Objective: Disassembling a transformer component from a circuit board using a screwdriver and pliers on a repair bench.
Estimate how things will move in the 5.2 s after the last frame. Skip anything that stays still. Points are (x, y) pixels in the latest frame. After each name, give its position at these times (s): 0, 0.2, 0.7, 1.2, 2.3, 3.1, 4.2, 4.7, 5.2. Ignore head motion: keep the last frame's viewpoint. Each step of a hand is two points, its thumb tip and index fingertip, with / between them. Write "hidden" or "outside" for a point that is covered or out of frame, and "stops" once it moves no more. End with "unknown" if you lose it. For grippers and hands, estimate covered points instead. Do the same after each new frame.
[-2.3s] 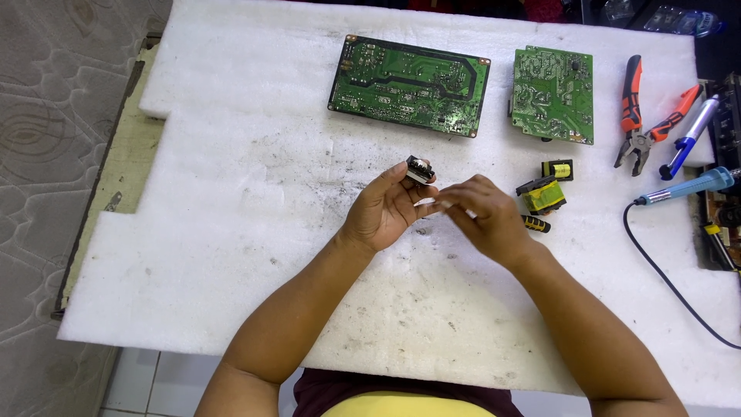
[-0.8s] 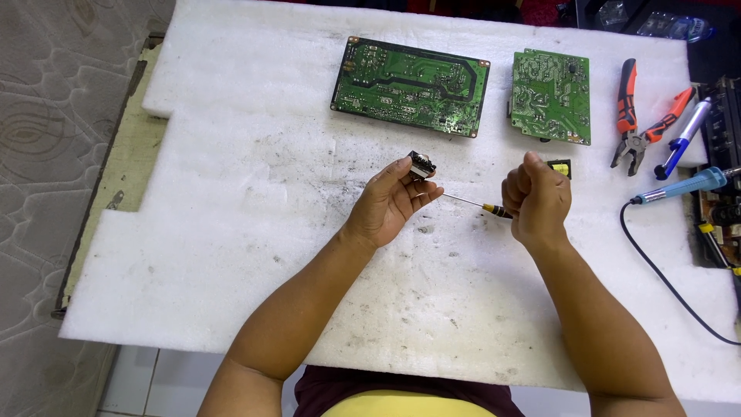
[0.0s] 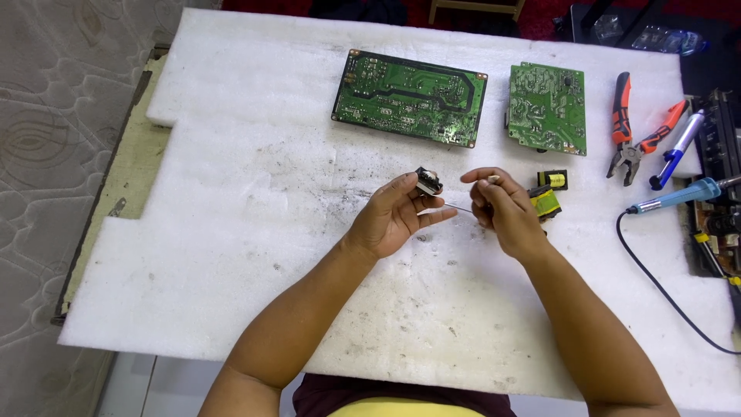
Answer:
small black transformer with white winding: (428, 182) (432, 187) (430, 184) (415, 176) (426, 177) (435, 182) (416, 152) (438, 134) (420, 154)
crumpled white tape strip: (493, 180) (470, 192) (476, 194) hidden hidden hidden hidden hidden (526, 129)
left hand: (413, 177)/(433, 176) (417, 182)/(440, 180) (413, 179)/(438, 176) (397, 171)/(423, 166) (413, 179)/(422, 168) (440, 198)/(431, 170) (423, 166)/(414, 141) (444, 145)/(436, 119) (426, 166)/(418, 147)
right hand: (482, 182)/(467, 176) (460, 203)/(448, 187) (466, 193)/(451, 192) (441, 214)/(425, 197) (499, 190)/(488, 224) (517, 170)/(510, 142) outside/(268, 414) (436, 252)/(418, 252) (528, 140)/(514, 124)

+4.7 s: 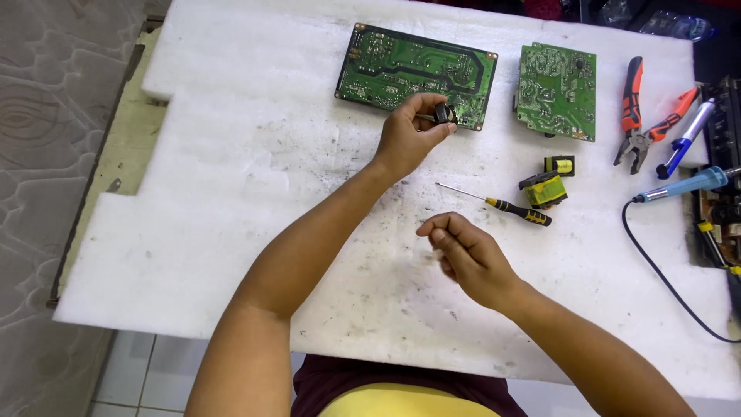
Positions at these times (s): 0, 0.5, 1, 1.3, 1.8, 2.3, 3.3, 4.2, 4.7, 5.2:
small black transformer with white winding: (446, 115) (426, 135) (439, 131) (480, 78) (471, 91) (471, 117) (431, 111) (410, 120) (403, 129) (399, 130)
orange and black pliers: (641, 131) (641, 131) (641, 131) (641, 131) (641, 131) (641, 131) (701, 70) (513, 181) (454, 148) (436, 166)
crumpled white tape strip: hidden (538, 111) (591, 153) (432, 178) (235, 207) stops
left hand: (451, 127)/(444, 99) (433, 147)/(425, 128) (448, 143)/(436, 122) (489, 108)/(470, 58) (476, 116)/(462, 61) (470, 138)/(468, 105) (422, 101)/(426, 102) (407, 101)/(426, 105) (401, 102)/(413, 108) (395, 89)/(421, 93)
right hand: (440, 234)/(422, 235) (539, 123)/(524, 106) (601, 155)/(580, 151) (460, 152)/(454, 152) (476, 137)/(470, 128) (671, 134)/(657, 84) (682, 88)/(689, 65) (466, 233)/(472, 190) (457, 203)/(458, 160) (450, 212)/(456, 187)

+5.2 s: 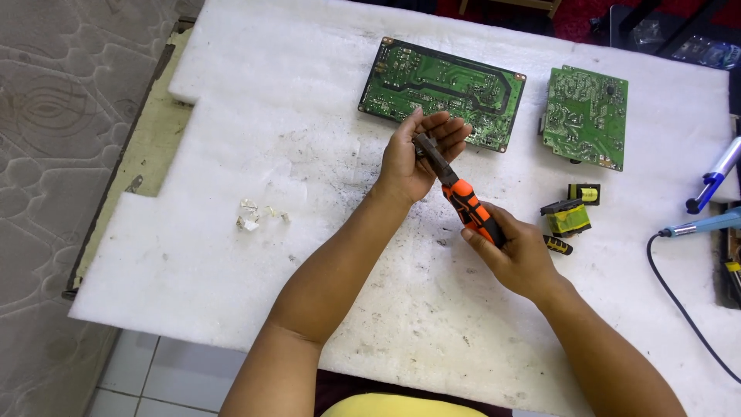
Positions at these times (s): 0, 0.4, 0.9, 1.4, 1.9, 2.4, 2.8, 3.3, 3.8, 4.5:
small black transformer with white winding: (421, 148) (425, 149) (432, 152) (437, 153) (440, 148) (447, 134) (454, 141) stops
orange and black pliers: (460, 191) (465, 192) (476, 187) (527, 199) (502, 189) (521, 180) (514, 184) (499, 192) (489, 196) (558, 185)
left hand: (420, 108)/(446, 113) (419, 106)/(451, 118) (422, 112)/(455, 126) (428, 114)/(462, 128) (430, 118)/(459, 124) (436, 118)/(471, 127) (456, 124)/(464, 120) (452, 123)/(486, 121) (448, 128)/(477, 114) (448, 121)/(478, 111)
right hand: (469, 236)/(476, 211) (473, 232)/(482, 206) (484, 227)/(494, 198) (515, 228)/(523, 201) (497, 228)/(501, 200) (505, 219)/(502, 195) (503, 224)/(494, 195) (491, 231)/(487, 201) (486, 231)/(482, 202) (530, 230)/(531, 193)

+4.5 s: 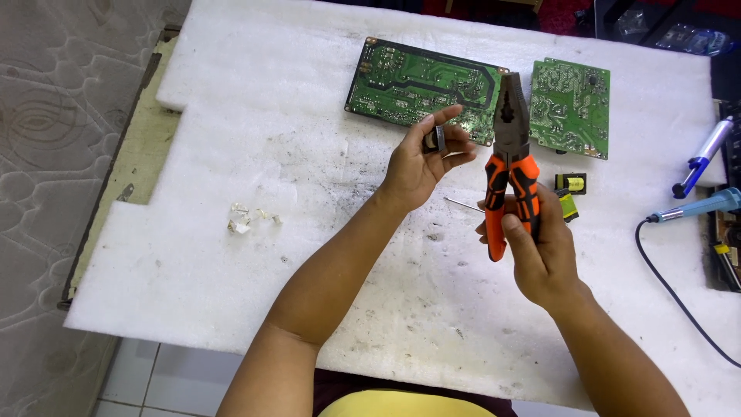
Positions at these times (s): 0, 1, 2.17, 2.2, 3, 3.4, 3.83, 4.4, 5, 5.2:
small black transformer with white winding: (434, 139) (423, 137) (417, 140) (419, 141) (425, 147) (424, 154) stops
orange and black pliers: (511, 168) (465, 186) (468, 186) (467, 186) (462, 190) (454, 191) (457, 191) (472, 182) (539, 175) (455, 189)
left hand: (430, 116)/(459, 106) (399, 113)/(426, 119) (416, 119)/(429, 101) (418, 121)/(430, 101) (420, 124)/(434, 105) (422, 133)/(436, 113) (421, 127)/(435, 108) (424, 132)/(437, 114) (426, 126)/(442, 110) (422, 124)/(440, 110)
right hand: (511, 219)/(511, 183) (481, 226)/(471, 196) (484, 225)/(476, 190) (483, 226)/(475, 190) (475, 226)/(474, 198) (465, 227)/(467, 200) (474, 226)/(474, 209) (480, 220)/(480, 192) (538, 235)/(539, 190) (460, 225)/(465, 201)

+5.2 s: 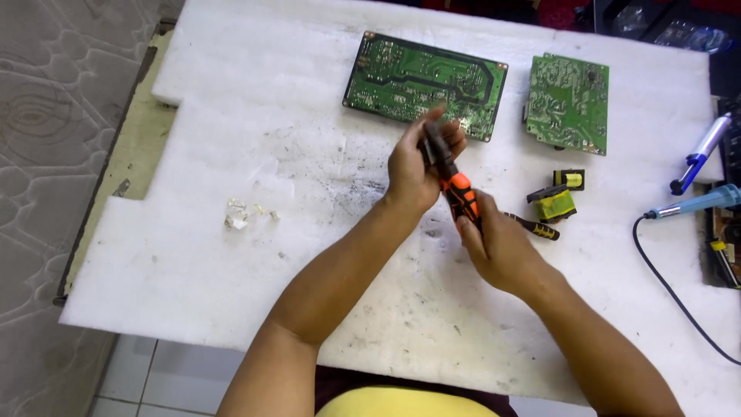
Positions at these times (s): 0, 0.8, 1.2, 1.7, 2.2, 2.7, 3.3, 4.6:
small black transformer with white winding: (427, 151) (434, 139) (451, 133) (462, 145) (481, 155) (468, 167) (466, 172) (463, 166)
orange and black pliers: (456, 185) (520, 153) (674, 121) (652, 144) (632, 152) stops
left hand: (422, 120)/(440, 105) (418, 119)/(439, 104) (454, 134)/(457, 115) (449, 141)/(471, 128) (480, 163)/(485, 142) (469, 159)/(467, 151) (462, 164)/(464, 158) (452, 153)/(463, 158)
right hand: (460, 221)/(465, 198) (531, 188)/(521, 160) (668, 167)/(661, 145) (637, 162)/(654, 168) (581, 163)/(608, 129) (471, 180)/(470, 150) (479, 177)/(480, 157) (453, 180)/(484, 159)

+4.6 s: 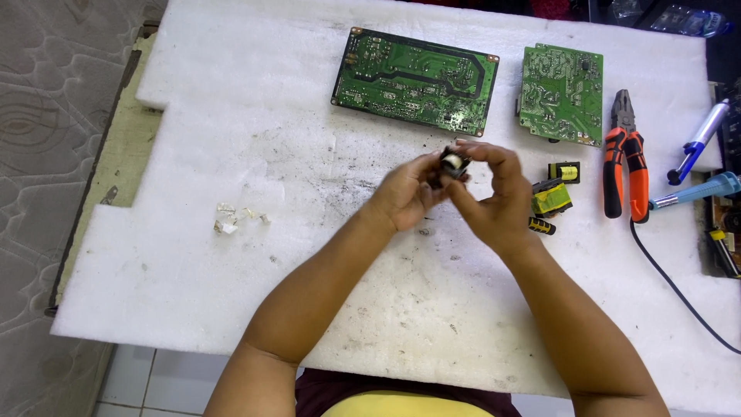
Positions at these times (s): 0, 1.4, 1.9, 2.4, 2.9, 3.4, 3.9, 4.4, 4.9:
left hand: (443, 150)/(454, 155) (457, 165)/(453, 142) (456, 160)/(457, 146) (454, 173)/(458, 144) (460, 178)/(466, 148) stops
right hand: (445, 178)/(475, 156) (466, 173)/(469, 138) (469, 170)/(465, 143) (487, 155)/(455, 148) (475, 164)/(459, 147) (456, 173)/(457, 155) (468, 175)/(454, 158) (481, 161)/(441, 166) (473, 165)/(460, 159)

